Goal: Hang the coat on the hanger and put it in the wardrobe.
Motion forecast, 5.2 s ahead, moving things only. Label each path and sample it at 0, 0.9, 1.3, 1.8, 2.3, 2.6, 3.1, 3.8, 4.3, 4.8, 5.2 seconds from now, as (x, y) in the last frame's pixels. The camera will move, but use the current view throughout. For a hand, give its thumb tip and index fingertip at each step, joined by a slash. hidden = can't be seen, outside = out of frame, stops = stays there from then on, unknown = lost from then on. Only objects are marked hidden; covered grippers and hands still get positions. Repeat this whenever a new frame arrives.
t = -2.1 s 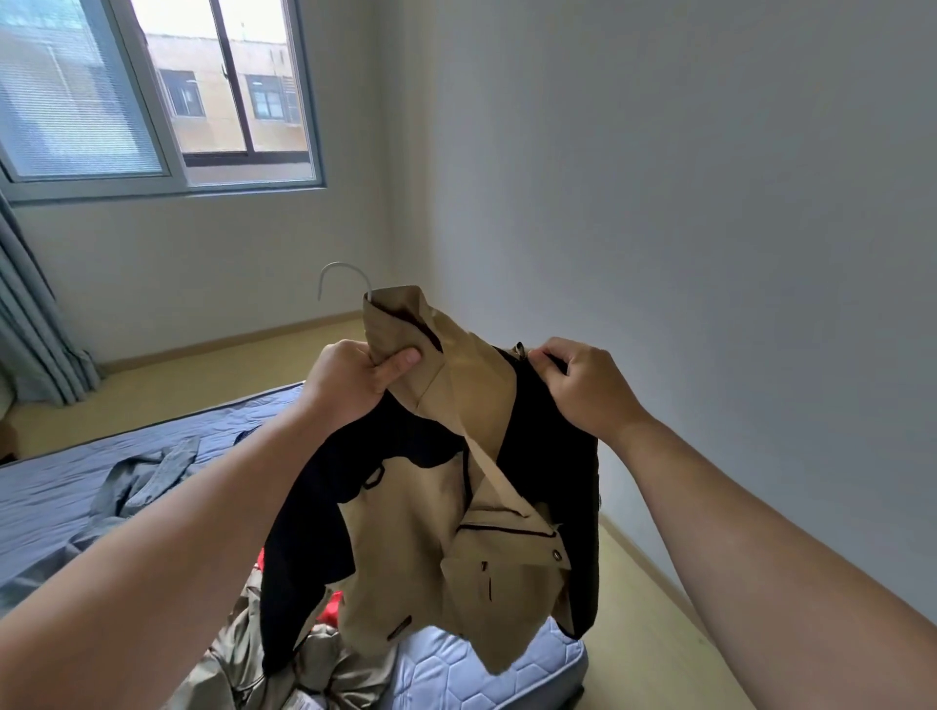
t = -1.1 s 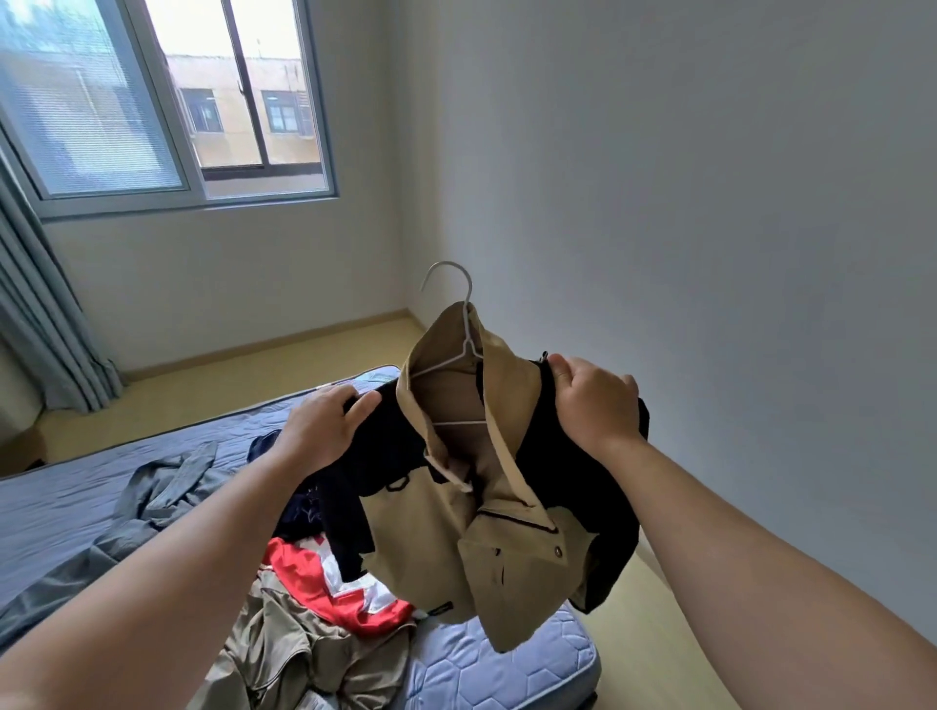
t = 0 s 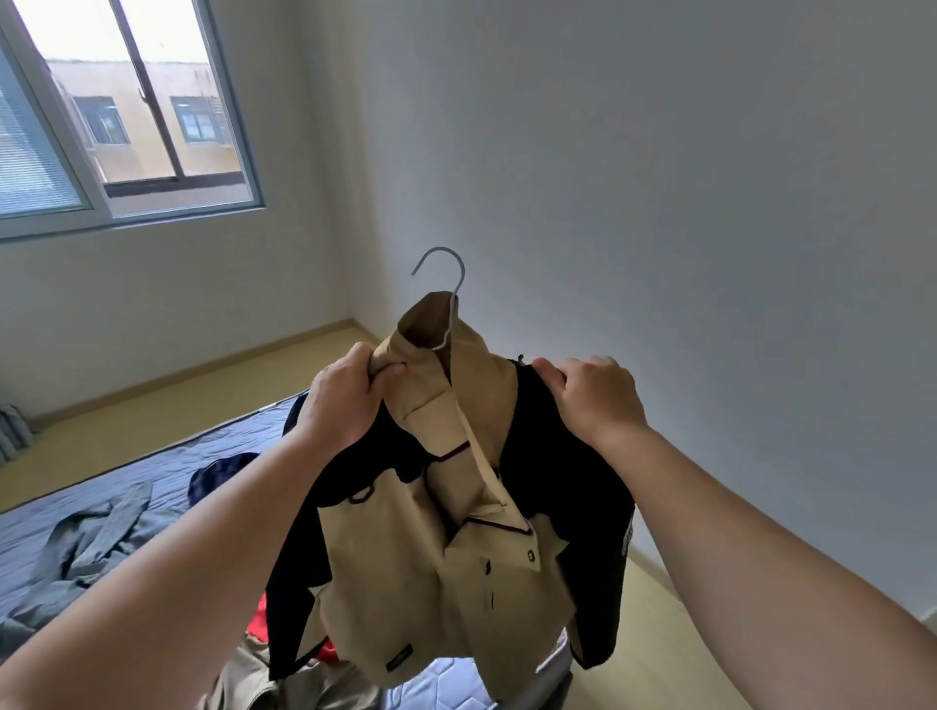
tan and black coat: (451, 505) (551, 485) (667, 538) (844, 670) outside outside hidden hidden hidden hidden hidden
white wire hanger: (448, 334) (576, 325) (747, 392) outside outside hidden hidden hidden hidden hidden hidden
left hand: (397, 363)/(367, 379) (508, 341)/(480, 355) (666, 409)/(634, 397) (860, 548)/(846, 508) outside unknown
right hand: (540, 357)/(564, 391) (727, 434)/(722, 406) (808, 452)/(783, 441) outside outside unknown

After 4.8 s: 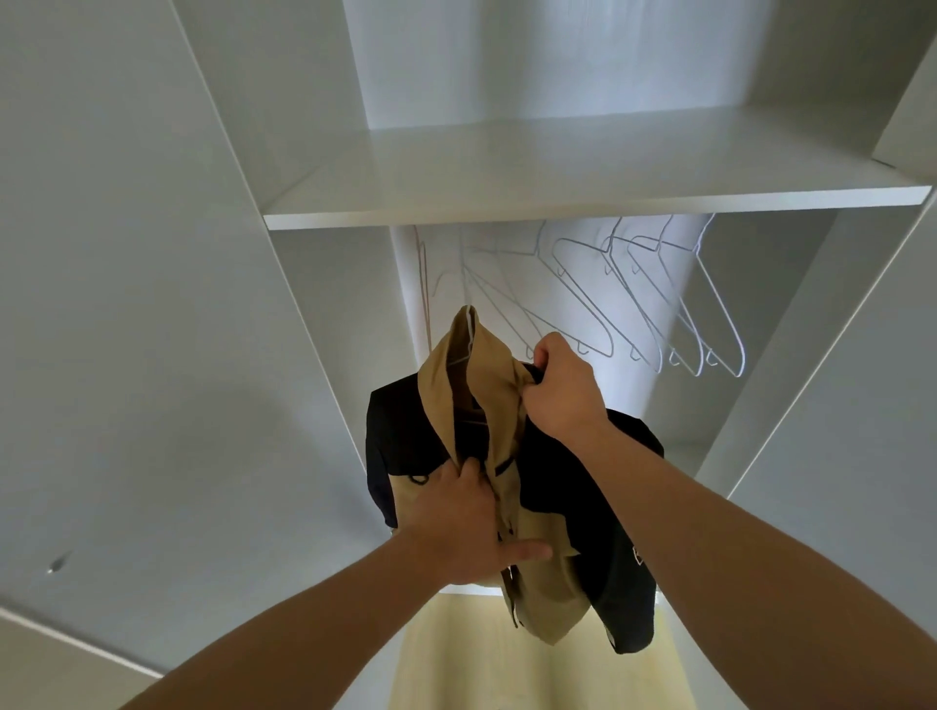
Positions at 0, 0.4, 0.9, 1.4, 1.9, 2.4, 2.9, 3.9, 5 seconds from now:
tan and black coat: (509, 480) (506, 488) (523, 487) (514, 490) (503, 504) (506, 518) (502, 519) (510, 540) (518, 502)
white wire hanger: (470, 348) (482, 354) (492, 356) (474, 352) (455, 368) (456, 393) (453, 404) (463, 421) (540, 388)
left hand: (550, 545)/(503, 470) (465, 495)/(468, 493) (497, 504)/(496, 497) (490, 409)/(480, 429) (493, 418)/(487, 423) (497, 444)/(479, 424) (498, 447)/(489, 444) (471, 469)/(464, 473) (452, 412)/(455, 415)
right hand: (542, 386)/(537, 368) (550, 390)/(546, 374) (565, 397)/(557, 376) (497, 429)/(490, 376) (529, 417)/(481, 375) (497, 428)/(515, 413) (510, 431)/(523, 425) (504, 427)/(530, 412) (570, 428)/(580, 403)

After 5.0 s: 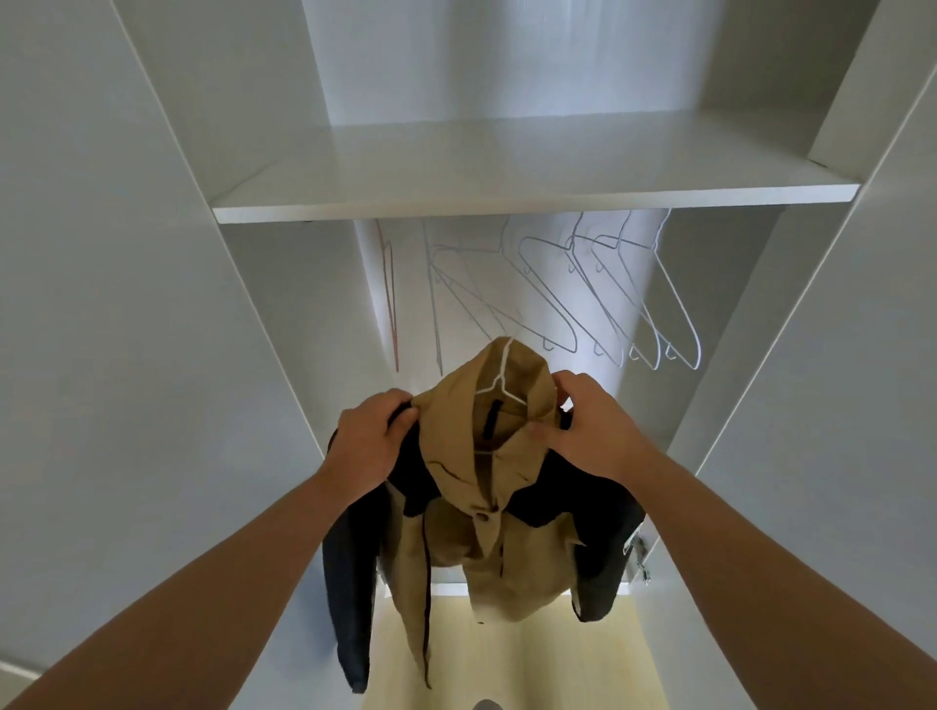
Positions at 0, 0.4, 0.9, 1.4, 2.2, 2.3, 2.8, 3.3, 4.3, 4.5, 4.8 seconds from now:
tan and black coat: (480, 495) (479, 502) (495, 519) (486, 550) (485, 532) (469, 521) (390, 447) (367, 380) (373, 355) stops
white wire hanger: (501, 381) (515, 377) (501, 391) (442, 387) (391, 360) (372, 356) (329, 323) (326, 269) (335, 224) (336, 223) hidden
pink wire hanger: (391, 296) (391, 296) (391, 296) (391, 296) (391, 296) (391, 296) (391, 296) (389, 281) (425, 283) stops
grey wire hanger: (433, 300) (433, 300) (433, 300) (433, 300) (433, 300) (433, 300) (433, 300) (433, 300) (452, 284) stops
left hand: (413, 407)/(418, 410) (417, 382)/(420, 390) (405, 406)/(414, 416) (458, 396)/(460, 402) (388, 365)/(392, 390) (372, 359)/(376, 381) (333, 339)/(335, 350) (329, 275)/(333, 290) (322, 220)/(330, 222) (324, 224)/(327, 226) (324, 223)/(338, 227)
right hand: (531, 419)/(540, 395) (532, 414)/(549, 407) (499, 403)/(506, 398) (451, 433)/(453, 429) (434, 480)/(415, 428) (419, 472)/(403, 428) (384, 356)/(377, 329) (391, 325)/(395, 337) (419, 327)/(423, 336) (424, 329)/(426, 336) (430, 331)/(431, 335)

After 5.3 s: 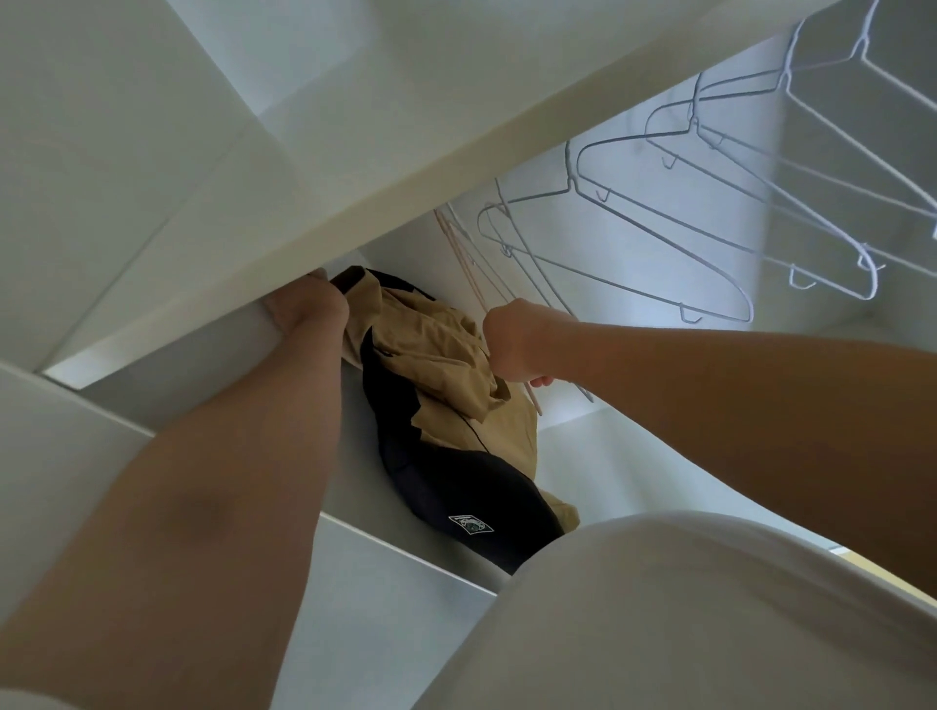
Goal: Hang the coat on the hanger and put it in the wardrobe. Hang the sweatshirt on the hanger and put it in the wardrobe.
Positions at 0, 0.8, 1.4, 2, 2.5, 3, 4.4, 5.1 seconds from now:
tan and black coat: (447, 417) (462, 352) (462, 352) hidden hidden hidden hidden hidden
pink wire hanger: (476, 290) (499, 226) hidden hidden hidden hidden hidden hidden
left hand: (306, 275)/(284, 266) (611, 248)/(602, 237) unknown
right hand: (517, 364)/(518, 373) (727, 229)/(714, 288) unknown

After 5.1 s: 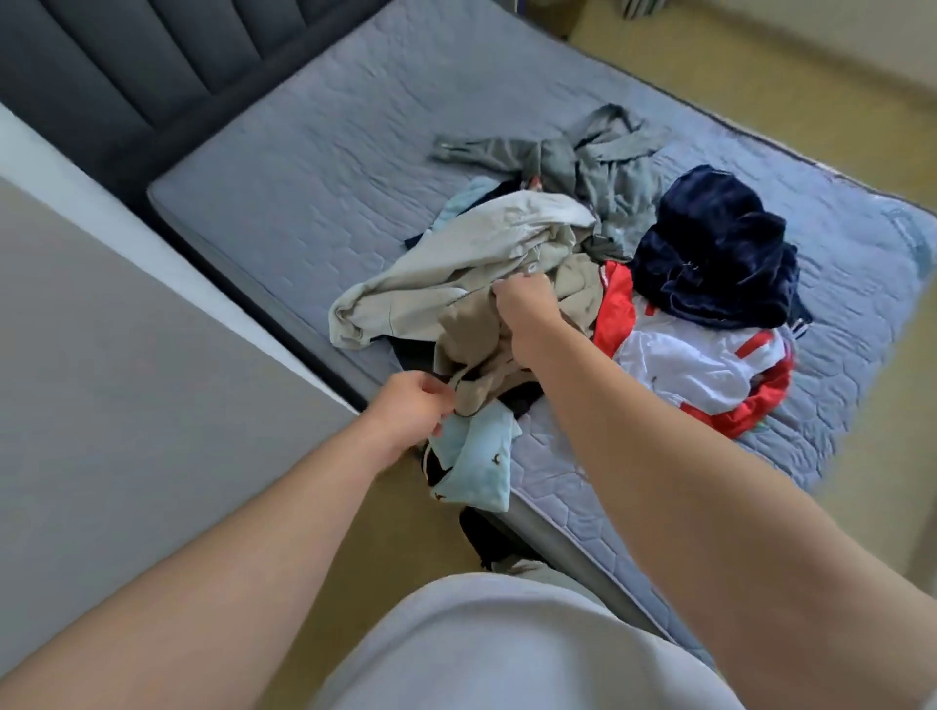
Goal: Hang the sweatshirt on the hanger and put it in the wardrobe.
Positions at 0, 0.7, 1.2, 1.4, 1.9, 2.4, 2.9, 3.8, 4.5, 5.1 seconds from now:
khaki zip sweatshirt: (505, 329) (455, 344) (495, 352) (510, 371) (498, 426) (515, 436) (584, 399) (553, 403) (449, 411) (316, 677)
left hand: (452, 396)/(453, 403) (429, 358)/(416, 340) (275, 220)/(276, 244) (316, 229)/(302, 278) (341, 304)/(333, 387) (420, 368)/(357, 387) (485, 529)/(473, 495) (383, 397)/(400, 396) outside unknown
right hand: (499, 284)/(499, 282) (530, 97)/(502, 37) (669, 279)/(655, 253) (696, 352)/(681, 355) (711, 401)/(696, 340) (674, 323)/(751, 304) outside outside (770, 254)/(813, 221) (189, 458)/(350, 338)

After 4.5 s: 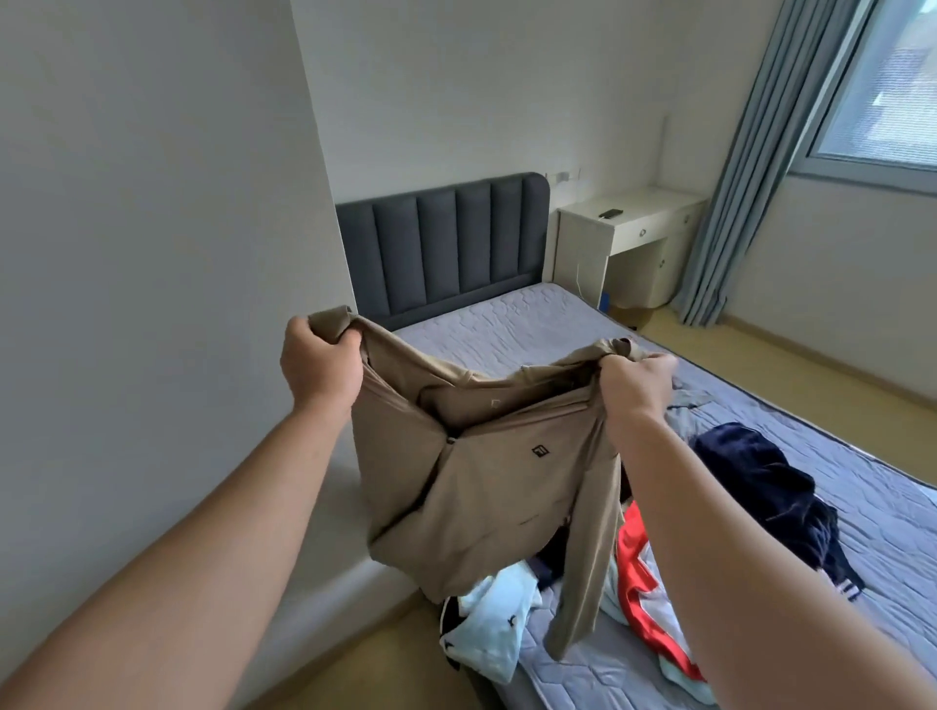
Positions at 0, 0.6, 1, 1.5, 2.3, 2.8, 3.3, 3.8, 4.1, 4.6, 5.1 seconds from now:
khaki zip sweatshirt: (483, 468) (368, 569) outside outside hidden hidden hidden hidden hidden hidden hidden
left hand: (349, 326)/(326, 326) (62, 477)/(83, 422) outside unknown
right hand: (616, 364)/(636, 360) (431, 342)/(468, 341) (274, 499)/(256, 426) outside unknown

